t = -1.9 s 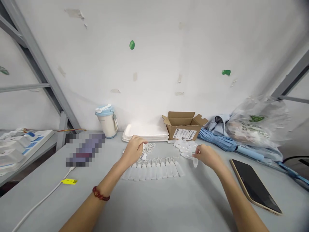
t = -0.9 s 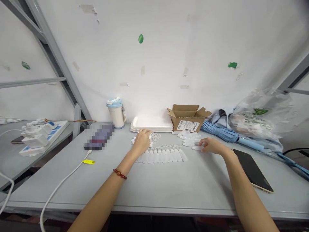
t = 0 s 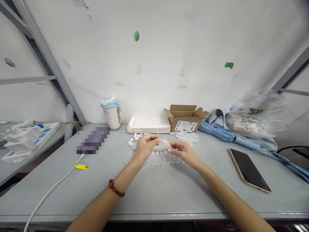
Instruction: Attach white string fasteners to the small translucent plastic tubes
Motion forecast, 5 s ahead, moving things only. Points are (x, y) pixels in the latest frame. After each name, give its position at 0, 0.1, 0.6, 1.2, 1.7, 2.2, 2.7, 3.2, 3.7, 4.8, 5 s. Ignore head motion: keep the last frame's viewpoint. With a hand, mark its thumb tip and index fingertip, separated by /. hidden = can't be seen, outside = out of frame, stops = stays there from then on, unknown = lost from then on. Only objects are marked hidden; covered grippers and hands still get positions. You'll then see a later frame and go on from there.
small translucent plastic tube: (167, 145) (167, 145) (166, 148) (166, 150) (167, 148) (166, 151) (131, 188) (119, 187) (121, 183) (121, 181) (121, 181)
white string fastener: (158, 137) (160, 138) (162, 140) (163, 142) (168, 139) (167, 142) (133, 176) (123, 177) (124, 174) stops
left hand: (161, 139)/(161, 138) (162, 140)/(162, 139) (165, 143)/(163, 139) (165, 143)/(166, 142) (168, 149)/(172, 140) (165, 153)/(170, 142) (128, 196)/(136, 174) (116, 198)/(126, 175) (118, 192)/(128, 172) (120, 186)/(129, 170) (138, 153)/(143, 149)
right hand: (168, 150)/(166, 150) (168, 150)/(166, 150) (166, 152)/(165, 152) (166, 152)/(163, 142) (170, 146)/(167, 140) (166, 151)/(164, 143) (148, 218)/(135, 177) (145, 229)/(129, 185) (144, 227)/(130, 186) (146, 212)/(135, 182) (158, 166)/(153, 159)

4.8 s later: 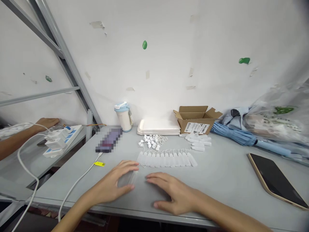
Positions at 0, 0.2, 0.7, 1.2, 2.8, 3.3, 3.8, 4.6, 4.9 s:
small translucent plastic tube: hidden hidden (199, 147) (196, 148) (171, 157) (170, 157) (166, 153) (161, 148) (161, 150)
white string fastener: hidden hidden hidden (153, 138) (169, 151) (168, 151) (165, 148) (161, 142) (162, 144)
left hand: (133, 183)/(141, 169) (148, 154)/(153, 150) (150, 146)/(160, 146) (149, 141)/(156, 138) (169, 150)/(173, 150) unknown
right hand: (156, 210)/(146, 181) (167, 167)/(162, 160) (202, 142)/(197, 143) (198, 150)/(196, 148) (171, 157)/(168, 150) (170, 158)/(167, 151) unknown

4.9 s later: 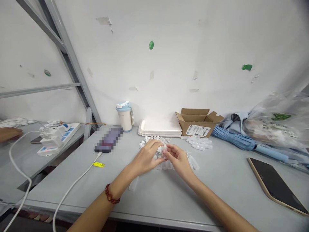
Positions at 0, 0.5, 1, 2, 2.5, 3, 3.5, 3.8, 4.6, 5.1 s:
small translucent plastic tube: (164, 152) (155, 169) (141, 190) (140, 182) stops
small translucent plastic tube: hidden hidden hidden hidden hidden (197, 147) (197, 148) (188, 147) (174, 156) (175, 157)
white string fastener: (165, 146) (156, 159) (143, 180) (142, 173) stops
white string fastener: hidden hidden hidden hidden hidden hidden (156, 140) (162, 140) (172, 150) (173, 150)
left hand: (166, 159)/(166, 147) (155, 178)/(158, 161) (138, 205)/(145, 181) (138, 194)/(146, 172) (160, 144)/(165, 143) (156, 143)/(163, 145) (155, 140)/(160, 140) (163, 142)/(163, 143) (172, 152)/(173, 152) (172, 150)/(174, 151)
right hand: (164, 150)/(164, 147) (155, 166)/(155, 165) (145, 189)/(143, 191) (146, 189)/(143, 184) (184, 145)/(180, 144) (201, 148)/(193, 145) (200, 150)/(196, 146) (188, 147)/(186, 145) (175, 158)/(172, 149) (175, 158)/(172, 152)

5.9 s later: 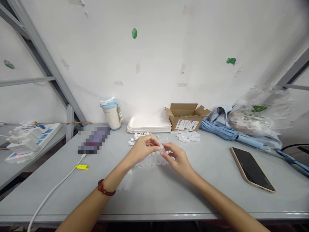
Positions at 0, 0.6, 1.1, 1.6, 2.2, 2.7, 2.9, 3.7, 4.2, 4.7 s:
small translucent plastic tube: (163, 151) (164, 152) (163, 153) (141, 179) (134, 182) stops
white string fastener: (161, 146) (163, 145) (162, 146) (143, 168) (136, 173) stops
left hand: (161, 147)/(160, 146) (163, 157)/(166, 147) (163, 160)/(166, 148) (140, 188)/(145, 170) (132, 191)/(140, 175) (128, 191)/(139, 175) (128, 190)/(138, 175) (148, 137)/(154, 139) (147, 141)/(155, 143) (139, 133)/(144, 131)
right hand: (162, 152)/(160, 147) (163, 150)/(163, 147) (162, 150)/(160, 148) (149, 185)/(143, 174) (146, 200)/(137, 181) (146, 204)/(136, 181) (146, 205)/(136, 181) (180, 138)/(175, 136) (184, 142)/(180, 139) (181, 139)/(177, 135)

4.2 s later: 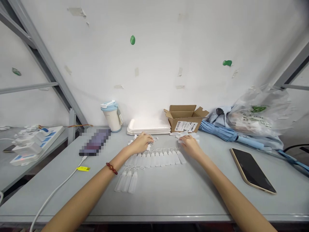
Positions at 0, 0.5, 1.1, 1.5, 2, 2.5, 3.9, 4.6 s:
small translucent plastic tube: (181, 142) (180, 141) (162, 151) (161, 153) (161, 153) (161, 153) (161, 154) (144, 182)
white string fastener: hidden (139, 135) (155, 142) (158, 148) (157, 147) (157, 148) (161, 147) (145, 171)
left hand: (146, 143)/(154, 145) (138, 136)/(144, 134) (155, 143)/(155, 139) (157, 147)/(158, 145) (156, 146)/(157, 145) (159, 149)/(160, 149) (159, 155)/(162, 147) (142, 189)/(149, 172)
right hand: (183, 143)/(179, 141) (180, 141)/(176, 137) (162, 152)/(159, 148) (161, 154)/(158, 151) (161, 154)/(159, 149) (161, 154)/(159, 149) (162, 152)/(159, 149) (148, 183)/(144, 181)

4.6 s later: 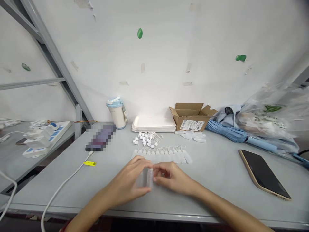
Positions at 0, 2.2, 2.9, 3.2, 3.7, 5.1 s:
small translucent plastic tube: (150, 179) (144, 182) stops
small translucent plastic tube: hidden hidden (187, 136) (187, 136) (182, 133) (178, 136)
right hand: (154, 181)/(150, 178) (157, 176)/(152, 173) (172, 148)/(169, 149) (189, 137)/(185, 135) (186, 138)/(179, 133) (178, 136)/(176, 132)

